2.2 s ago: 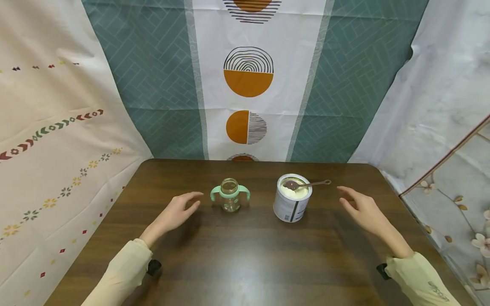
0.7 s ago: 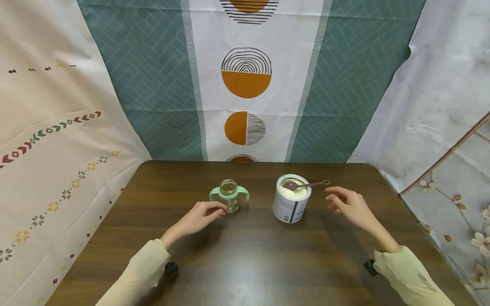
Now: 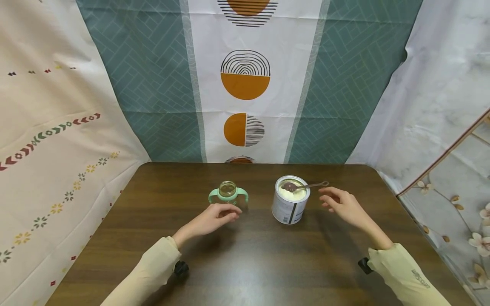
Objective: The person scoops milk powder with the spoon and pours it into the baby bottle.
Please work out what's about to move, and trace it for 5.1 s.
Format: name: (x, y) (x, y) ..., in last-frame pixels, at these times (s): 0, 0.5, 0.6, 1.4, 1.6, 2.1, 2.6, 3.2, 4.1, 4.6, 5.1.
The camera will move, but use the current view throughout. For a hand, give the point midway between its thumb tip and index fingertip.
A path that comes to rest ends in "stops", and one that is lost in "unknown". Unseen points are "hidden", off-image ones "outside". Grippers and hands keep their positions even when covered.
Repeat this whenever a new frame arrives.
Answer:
left hand: (237, 216) (246, 209) (248, 208) (259, 202) (261, 200) (268, 197) (275, 193) (285, 190) stops
right hand: (319, 194) (322, 191) (322, 190) (319, 186) (318, 184) (314, 185) (314, 184) (312, 186) (309, 182) (313, 178) (318, 179)

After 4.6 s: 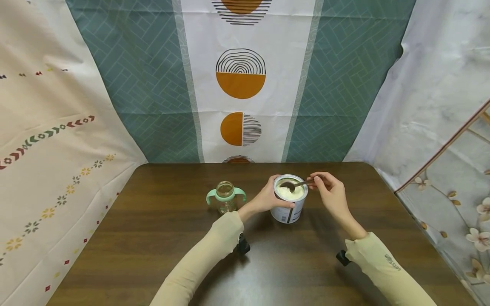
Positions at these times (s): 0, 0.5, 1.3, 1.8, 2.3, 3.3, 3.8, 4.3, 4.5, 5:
right hand: (310, 177) (316, 177) (318, 175) (322, 173) (322, 177) (319, 179) (320, 178) (318, 177) stops

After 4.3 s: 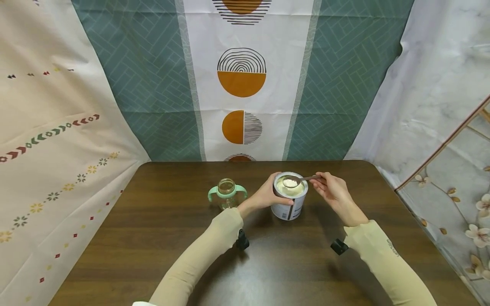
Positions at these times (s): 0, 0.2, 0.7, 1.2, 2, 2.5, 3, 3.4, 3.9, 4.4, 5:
translucent brown measuring spoon: (305, 178) (304, 179) (302, 178) (300, 176) (297, 175) (295, 175) (292, 174) (290, 173) (287, 172) (284, 171) (280, 171)
left hand: (285, 187) (284, 187) (279, 187) (277, 190) (271, 188) (270, 185) (268, 185) (263, 181) (260, 177) (254, 175) (245, 172)
right hand: (317, 173) (316, 173) (314, 172) (313, 171) (309, 169) (308, 169) (305, 167) (304, 166) (301, 165) (299, 165) (294, 166)

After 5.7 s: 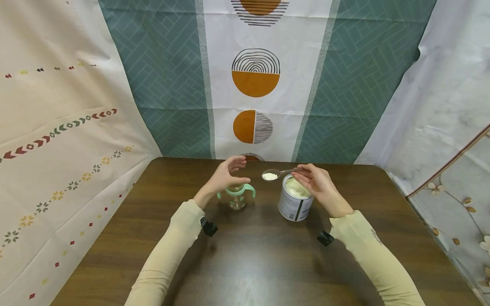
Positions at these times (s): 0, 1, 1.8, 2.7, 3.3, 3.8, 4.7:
translucent brown measuring spoon: (285, 172) (275, 170) (266, 169) (259, 171) (254, 172) (251, 173) (250, 174)
left hand: (245, 169) (240, 180) (241, 184) stops
right hand: (299, 166) (289, 164) (280, 164) (272, 165) (266, 166) (262, 167) (255, 171)

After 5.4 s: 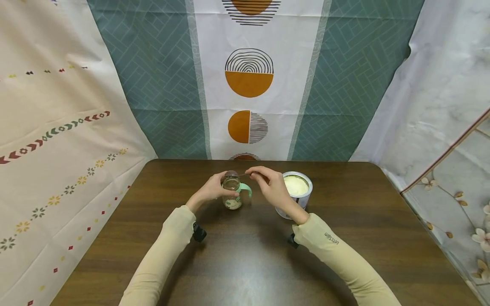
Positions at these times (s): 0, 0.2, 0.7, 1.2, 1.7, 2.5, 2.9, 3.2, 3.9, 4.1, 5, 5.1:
translucent brown measuring spoon: (243, 175) (244, 175) (248, 172) (250, 171) (254, 169) (271, 163) (278, 164) (285, 163) (296, 165) (299, 165) (306, 167) (307, 166)
left hand: (236, 185) (235, 185) (236, 186) (235, 186) (236, 185) (237, 178) (236, 176) (238, 174) (248, 176) (249, 177) (261, 180) (263, 181)
right hand: (247, 174) (248, 172) (258, 166) (262, 165) (267, 163) (282, 157) (290, 157) (297, 156) (308, 156) (310, 156) stops

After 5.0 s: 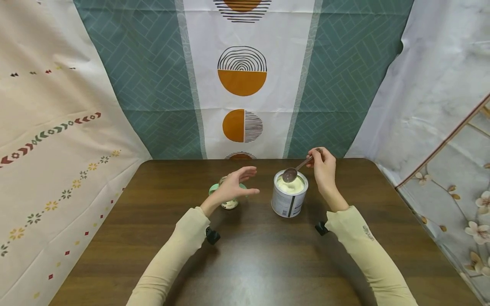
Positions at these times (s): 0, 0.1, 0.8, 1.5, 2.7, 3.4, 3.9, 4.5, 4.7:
translucent brown measuring spoon: (301, 166) (301, 165) (296, 170) (293, 173) (304, 171) (306, 167) (306, 172) stops
left hand: (255, 180) (258, 180) (270, 185) (278, 185) (285, 185) stops
right hand: (309, 152) (308, 153) (299, 158) (296, 161) (313, 164) (316, 159) (316, 164) stops

